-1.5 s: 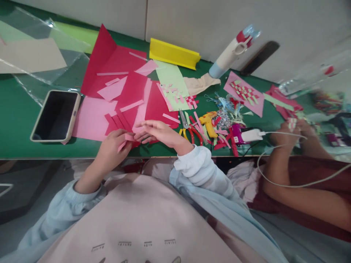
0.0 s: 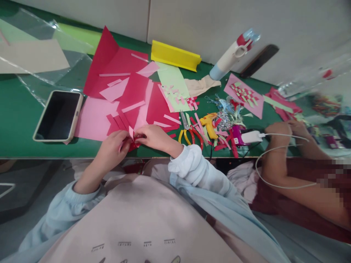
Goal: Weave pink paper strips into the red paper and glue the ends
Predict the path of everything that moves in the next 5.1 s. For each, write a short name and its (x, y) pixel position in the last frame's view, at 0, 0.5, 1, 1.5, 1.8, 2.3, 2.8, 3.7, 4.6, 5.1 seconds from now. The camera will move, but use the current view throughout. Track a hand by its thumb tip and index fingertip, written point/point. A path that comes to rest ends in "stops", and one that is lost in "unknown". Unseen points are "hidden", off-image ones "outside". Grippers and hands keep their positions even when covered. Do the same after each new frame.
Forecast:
pink paper strip: (131, 134) (132, 140) (135, 135) (127, 131) (125, 140) (125, 141) (126, 136) (140, 135) (127, 142) (137, 137)
left hand: (128, 141)/(130, 142) (130, 142)/(133, 141) (136, 142)/(133, 141) (129, 139)/(129, 141) (132, 138)/(132, 141) (133, 139)/(131, 141) (134, 136)/(131, 143) (130, 138)/(137, 135) (129, 140)/(135, 138) (132, 140)/(130, 133)
right hand: (136, 140)/(135, 140) (135, 136)/(135, 132) (134, 135)/(136, 130) (136, 136)/(135, 132) (136, 136)/(135, 132) (137, 137)/(134, 136) (134, 143)/(133, 140) (142, 143)/(139, 143) (135, 134)/(134, 136) (133, 128)/(137, 131)

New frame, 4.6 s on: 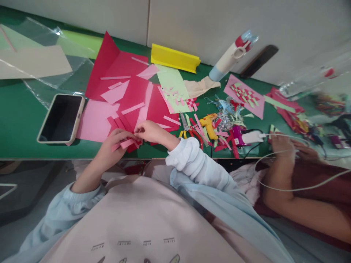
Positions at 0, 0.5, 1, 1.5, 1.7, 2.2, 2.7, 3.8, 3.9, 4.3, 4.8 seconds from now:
pink paper strip: (127, 143) (137, 138) (137, 139) (129, 140) (140, 135) (139, 138) (138, 140) (130, 129) (129, 128) (129, 129) (131, 135)
left hand: (129, 142)/(135, 140) (133, 141)/(130, 134) (134, 142)/(131, 134) (137, 142)/(131, 134) (139, 146)/(132, 133) (121, 148)/(126, 140) (138, 162)/(148, 151) (139, 161)/(146, 152) stops
right hand: (135, 135)/(134, 138) (134, 129)/(137, 133) (151, 121)/(151, 122) (143, 136)/(136, 135) (148, 128)/(142, 132) (156, 121)/(149, 123) (143, 138)/(142, 137) (136, 125)/(137, 125) (135, 124)/(136, 124) (136, 127)/(137, 128) (139, 131)/(138, 132)

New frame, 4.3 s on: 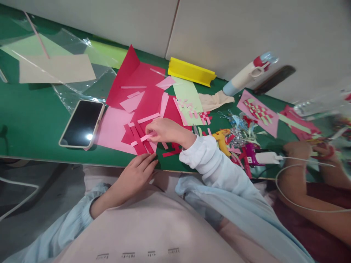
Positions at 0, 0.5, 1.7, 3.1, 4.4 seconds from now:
pink paper strip: (144, 138) (145, 145) (139, 129) (135, 129) (140, 131)
left hand: (151, 170)/(157, 161) (152, 171)/(157, 162) (143, 153)/(150, 145) (140, 150)/(146, 144) (124, 132)/(129, 125)
right hand: (151, 137)/(151, 137) (154, 141)/(153, 142) (144, 126)/(143, 124) (137, 130)/(137, 124) (144, 127)/(140, 124)

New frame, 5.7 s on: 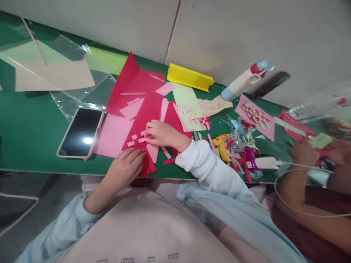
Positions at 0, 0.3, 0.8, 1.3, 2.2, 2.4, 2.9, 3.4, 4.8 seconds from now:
left hand: (141, 162)/(148, 154) (141, 161)/(146, 155) (135, 155)/(137, 148) (134, 154)/(136, 147) (128, 146)/(128, 143) (129, 148)/(128, 147) (130, 147)/(127, 145) (130, 149)/(131, 144) (133, 140)/(132, 133)
right hand: (145, 139)/(147, 139) (144, 137)/(148, 136) (145, 136)/(148, 136) (142, 136)/(145, 132) (137, 140)/(135, 134) (141, 139)/(140, 135) (145, 136)/(142, 134) (159, 135)/(156, 132) (138, 142)/(137, 142)

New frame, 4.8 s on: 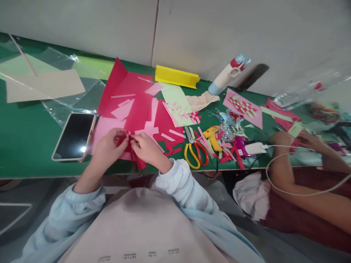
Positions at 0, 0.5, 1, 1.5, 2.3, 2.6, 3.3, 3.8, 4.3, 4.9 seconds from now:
red slitted weaving paper: (133, 150) (142, 145) (150, 144) (143, 149) (136, 150) (137, 151) stops
pink paper strip: (131, 137) (136, 129) (133, 131) (131, 139) (134, 141) (135, 141) (134, 140) (133, 140) (122, 153) (121, 155)
left hand: (126, 139)/(124, 133) (126, 137)/(130, 125) (134, 133)/(132, 134) (132, 141)/(129, 141) (129, 143)/(126, 143) (129, 144)/(126, 142) (129, 150)/(128, 147) (129, 150)/(128, 146) (108, 162)/(110, 159) (110, 165)/(112, 161)
right hand: (131, 141)/(130, 141) (140, 130)/(148, 138) (142, 131)/(144, 132) (144, 140)/(146, 137) (137, 154)/(138, 147) (136, 157)/(138, 147) (137, 145)/(141, 143) (136, 146)/(140, 141) (132, 150)/(136, 144) (128, 155)/(128, 155)

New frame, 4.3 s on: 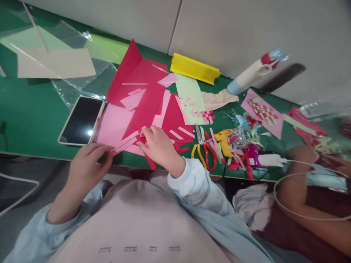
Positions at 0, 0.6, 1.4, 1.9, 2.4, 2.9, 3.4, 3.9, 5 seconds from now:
red slitted weaving paper: (146, 146) (144, 145) (144, 144) (146, 138) (147, 141) (146, 139) (152, 144) stops
pink paper strip: (127, 145) (126, 146) (125, 146) (128, 147) (131, 149) (131, 150) (131, 151) (133, 153) (144, 137)
left hand: (112, 152)/(114, 149) (114, 155)/(116, 151) (113, 153)/(112, 154) (120, 144)/(125, 138) (134, 138)/(143, 133) (135, 140)/(143, 135) (137, 136)/(147, 130) (138, 136)/(146, 130) (137, 138)/(143, 134)
right hand: (138, 143)/(142, 136) (133, 147)/(133, 147) (132, 145)/(134, 148) (129, 150)/(130, 150) (140, 149)/(139, 150) (143, 142)/(141, 144) (149, 131)/(147, 132) stops

